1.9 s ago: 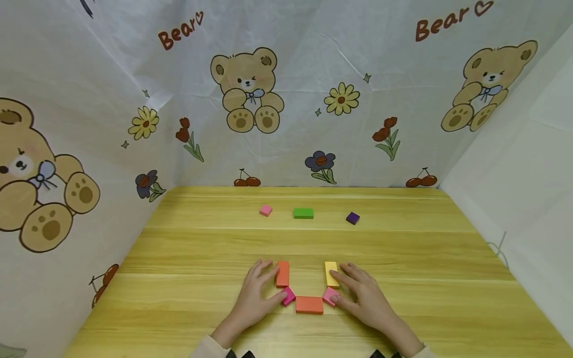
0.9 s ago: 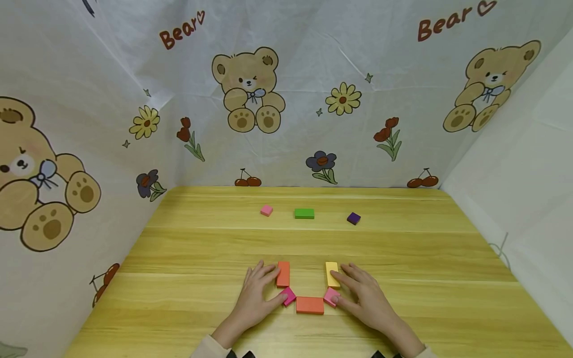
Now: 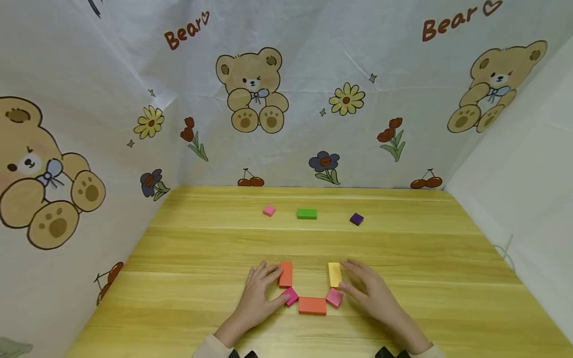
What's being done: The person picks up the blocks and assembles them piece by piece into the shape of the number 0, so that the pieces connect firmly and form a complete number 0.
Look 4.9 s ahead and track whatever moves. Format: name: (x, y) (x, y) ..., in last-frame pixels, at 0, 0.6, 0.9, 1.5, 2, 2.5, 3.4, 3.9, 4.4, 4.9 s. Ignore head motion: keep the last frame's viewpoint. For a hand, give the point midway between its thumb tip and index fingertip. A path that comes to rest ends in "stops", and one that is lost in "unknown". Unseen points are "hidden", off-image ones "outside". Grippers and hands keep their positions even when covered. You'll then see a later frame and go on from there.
small purple block: (356, 219) (356, 219) (356, 219) (356, 219) (356, 219) (358, 218) (350, 228) (337, 240) (331, 250) (330, 254)
right hand: (345, 273) (370, 216) (369, 215) (366, 219) (365, 221) (367, 220) (358, 229) (346, 240) (339, 250) (339, 253)

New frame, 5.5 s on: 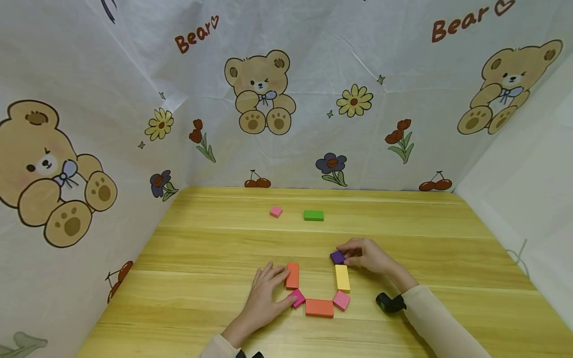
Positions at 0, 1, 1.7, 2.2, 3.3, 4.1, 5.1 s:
right hand: (345, 256) (344, 256) (350, 250) (347, 266) (341, 281) (341, 281) unknown

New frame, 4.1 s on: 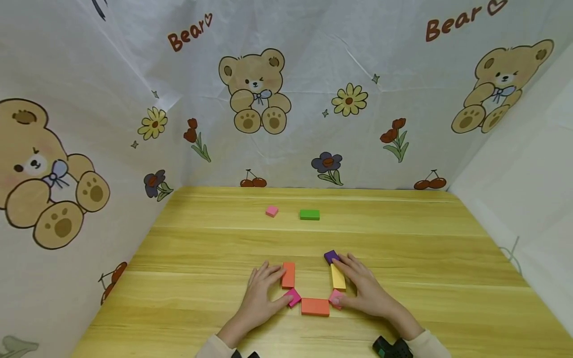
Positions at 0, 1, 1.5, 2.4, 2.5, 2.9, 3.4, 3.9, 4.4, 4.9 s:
small light pink block: (271, 211) (271, 211) (271, 211) (273, 213) (272, 214) (272, 218) (272, 220) (276, 225) (281, 235) (290, 248)
left hand: (294, 284) (270, 218) (273, 212) (274, 215) (273, 216) (275, 218) (276, 220) (279, 227) (284, 237) (293, 249)

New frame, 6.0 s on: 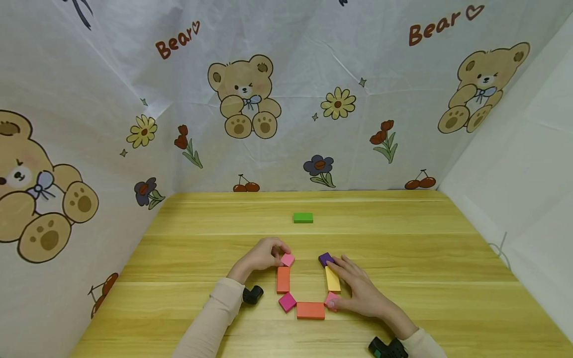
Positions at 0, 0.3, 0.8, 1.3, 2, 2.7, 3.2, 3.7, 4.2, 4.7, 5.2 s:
left hand: (290, 260) (290, 261) (289, 257) (285, 251) (293, 278) (294, 281) unknown

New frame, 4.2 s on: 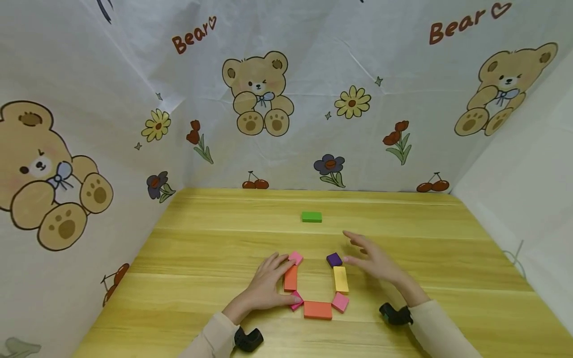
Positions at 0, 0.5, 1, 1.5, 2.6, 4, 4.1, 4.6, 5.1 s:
green rectangular block: (312, 217) (312, 217) (312, 217) (312, 217) (318, 227) (315, 250) stops
right hand: (348, 246) (336, 212) (327, 213) (323, 218) (330, 228) (328, 250) stops

